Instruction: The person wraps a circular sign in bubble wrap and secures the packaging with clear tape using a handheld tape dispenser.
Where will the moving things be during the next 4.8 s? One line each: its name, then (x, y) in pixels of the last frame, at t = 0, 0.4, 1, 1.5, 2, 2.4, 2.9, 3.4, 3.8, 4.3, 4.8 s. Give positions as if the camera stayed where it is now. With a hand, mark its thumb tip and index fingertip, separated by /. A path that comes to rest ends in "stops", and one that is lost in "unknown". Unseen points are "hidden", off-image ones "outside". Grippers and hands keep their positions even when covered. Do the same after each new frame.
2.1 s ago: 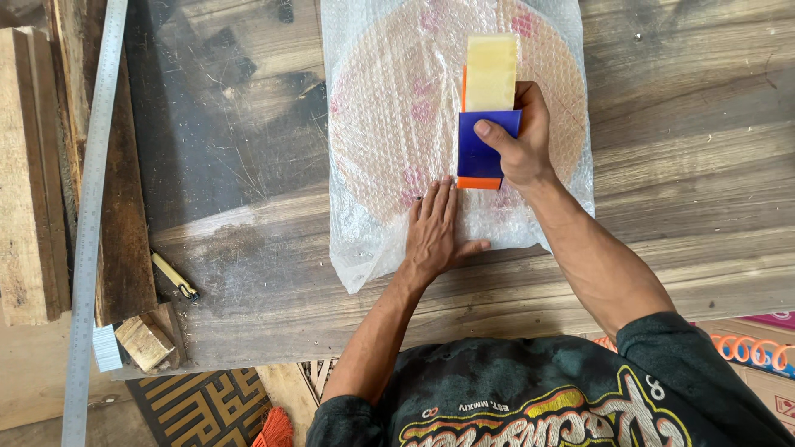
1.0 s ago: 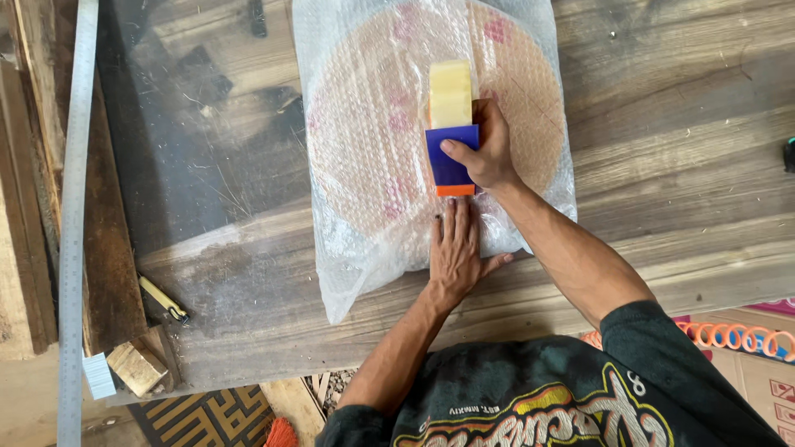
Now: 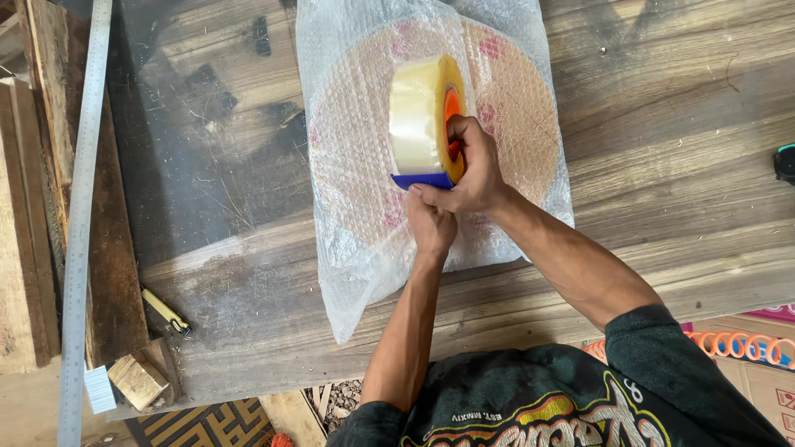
blue and orange tape dispenser with clear tape roll: (426, 127) (424, 135) (462, 85) (590, 138) (589, 164) (520, 161) (496, 111) (495, 110) (495, 112) (502, 112) (491, 60)
left hand: (444, 193)/(442, 190) (447, 200)/(444, 198) (447, 200)/(421, 169) (488, 205)/(465, 172) (537, 259)/(538, 236) (516, 262)/(521, 253) (504, 261)/(502, 269) (505, 260)/(488, 271) (515, 213)/(473, 191) (502, 185)/(457, 169) (516, 182)/(454, 164)
right hand: (415, 187)/(448, 140) (402, 197)/(438, 154) (444, 118)/(481, 74) (594, 135)/(612, 119) (583, 156)/(600, 150) (505, 135)/(500, 128) (485, 103)/(492, 78) (488, 120)/(494, 89) (487, 124)/(494, 94) (489, 139)/(495, 102) (482, 57)/(470, 44)

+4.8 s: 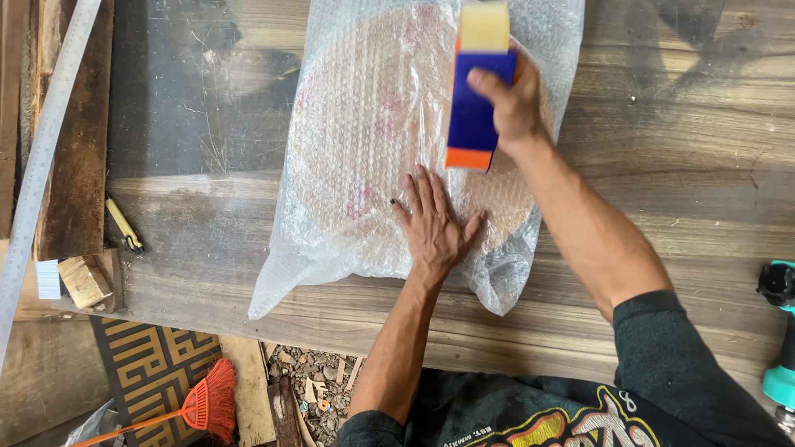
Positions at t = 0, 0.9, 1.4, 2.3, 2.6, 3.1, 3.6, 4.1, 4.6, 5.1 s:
blue and orange tape dispenser with clear tape roll: (479, 82) (472, 40) (494, 29) (587, 121) (592, 180) (606, 230) stops
round sign in bubble wrap: (420, 130) (420, 130) (420, 130) (420, 130) (420, 130) (420, 130) (426, 134) (429, 131) (435, 136) (436, 135)
left hand: (486, 211)/(431, 172) (458, 129)/(463, 134) (461, 141)/(462, 139) (508, 175)/(476, 138) (504, 227)/(475, 189) (473, 279)/(453, 243) (455, 291)/(434, 259) (404, 269)/(376, 240) (364, 250)/(335, 218) (304, 233)/(272, 207)
right hand: (474, 75)/(472, 55) (441, 101)/(479, 43) (440, 85)/(495, 41) (527, 165)/(577, 134) (540, 208)/(585, 183) (545, 242)/(589, 218) (484, 265)/(498, 223) (476, 311)/(495, 267) (509, 268)/(521, 273) (506, 269)/(539, 273)

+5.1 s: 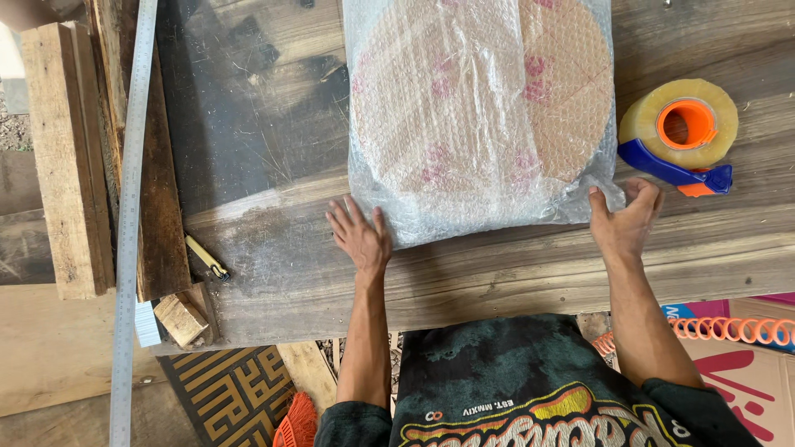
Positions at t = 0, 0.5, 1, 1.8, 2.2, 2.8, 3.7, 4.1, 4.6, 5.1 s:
round sign in bubble wrap: (482, 87) (480, 88) (474, 95) (414, 125) (410, 130) (422, 100) (420, 100) (422, 97) stops
left hand: (381, 210)/(345, 195) (379, 200)/(359, 209) (426, 196)/(385, 170) (465, 237)/(411, 205) (400, 222)/(352, 212) (465, 216)/(423, 193) (469, 250)/(472, 231) (467, 231)/(468, 204) (467, 210)/(457, 196) (467, 202)/(467, 202)
right hand: (591, 189)/(627, 183) (573, 149)/(620, 136) (576, 140)/(582, 154) (520, 158)/(546, 161) (518, 162)/(536, 165) (503, 214)/(535, 185) (487, 262)/(482, 243) (479, 224)/(479, 219) (461, 196)/(468, 193) (573, 152)/(595, 152)

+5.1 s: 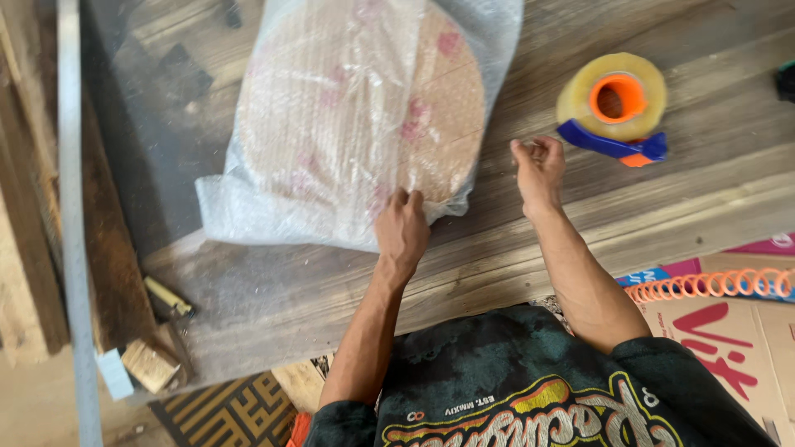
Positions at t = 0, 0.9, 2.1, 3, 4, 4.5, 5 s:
blue and orange tape dispenser with clear tape roll: (614, 106) (590, 130) (438, 227) (398, 224) (352, 143) (338, 125) (319, 110)
left hand: (418, 207)/(418, 207) (449, 225)/(429, 209) (409, 218)/(375, 192) (404, 216)/(376, 192) (416, 204)/(360, 185) (427, 205)/(361, 164) (392, 186)/(391, 181)
right hand: (513, 143)/(536, 140) (592, 138)/(641, 116) (477, 232)/(447, 251) (430, 287)/(412, 219) (354, 154)/(352, 136) (339, 126)/(338, 109) (334, 154)/(330, 113)

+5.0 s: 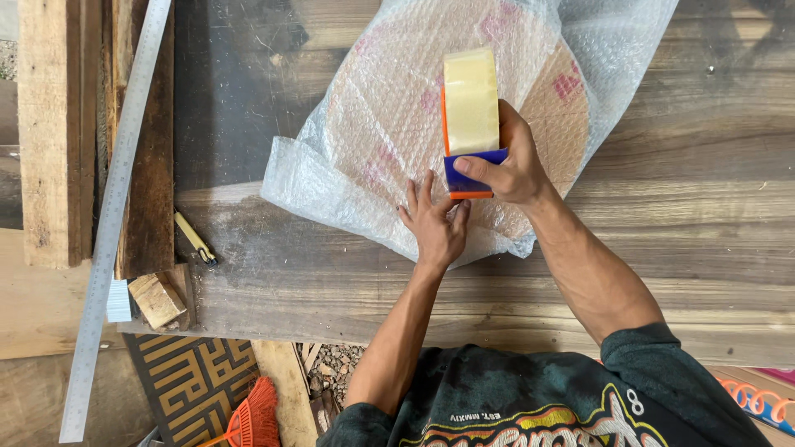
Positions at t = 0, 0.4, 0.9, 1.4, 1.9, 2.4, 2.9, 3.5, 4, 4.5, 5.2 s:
blue and orange tape dispenser with clear tape roll: (472, 124) (460, 127) (549, 109) (620, 202) (592, 245) stops
round sign in bubble wrap: (455, 117) (455, 117) (455, 117) (455, 117) (455, 117) (460, 120) (484, 100) (492, 70) (487, 57) (486, 75) (483, 78)
left hand: (469, 205)/(467, 198) (458, 218)/(456, 213) (469, 198)/(434, 168) (497, 235)/(467, 193) (439, 224)/(402, 194) (434, 211)/(394, 183) (466, 205)/(436, 183) (455, 189)/(411, 156) (453, 191)/(447, 177) (451, 200)/(473, 161) (469, 199)/(476, 155)
right hand: (453, 166)/(462, 123) (431, 188)/(456, 133) (503, 171)/(536, 121) (585, 230)/(617, 206) (535, 265)/(567, 242) (468, 253)/(486, 243) (485, 243)/(534, 195) (507, 219)/(524, 161) (529, 201)/(526, 153) (486, 252)/(467, 230) (480, 246)/(460, 226)

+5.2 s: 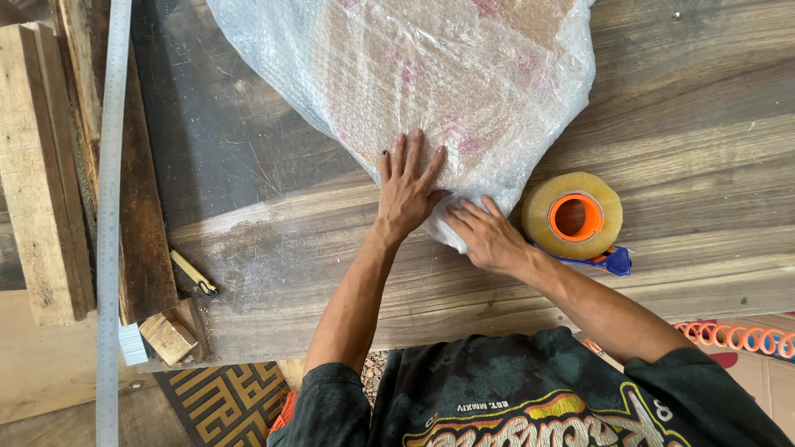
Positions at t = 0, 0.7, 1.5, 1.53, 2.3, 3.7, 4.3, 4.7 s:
blue and orange tape dispenser with clear tape roll: (574, 222) (574, 222) (574, 222) (574, 222) (574, 222) (579, 245) (532, 162) (510, 135)
round sign in bubble wrap: (442, 67) (448, 66) (451, 69) (449, 67) (455, 88) (450, 93) stops
left hand: (446, 192)/(445, 147) (433, 196)/(447, 156) (451, 174)/(430, 170) (450, 174)/(429, 170) (487, 201)/(457, 196) (512, 240)/(505, 183) (484, 193)/(499, 183) (478, 196)/(470, 179)
right hand: (466, 236)/(442, 220) (458, 184)/(460, 174) (455, 158)/(455, 149) (455, 161)/(457, 149) (487, 177)/(488, 169) (561, 290)/(589, 230) (507, 190)/(557, 125) (479, 154)/(525, 99)

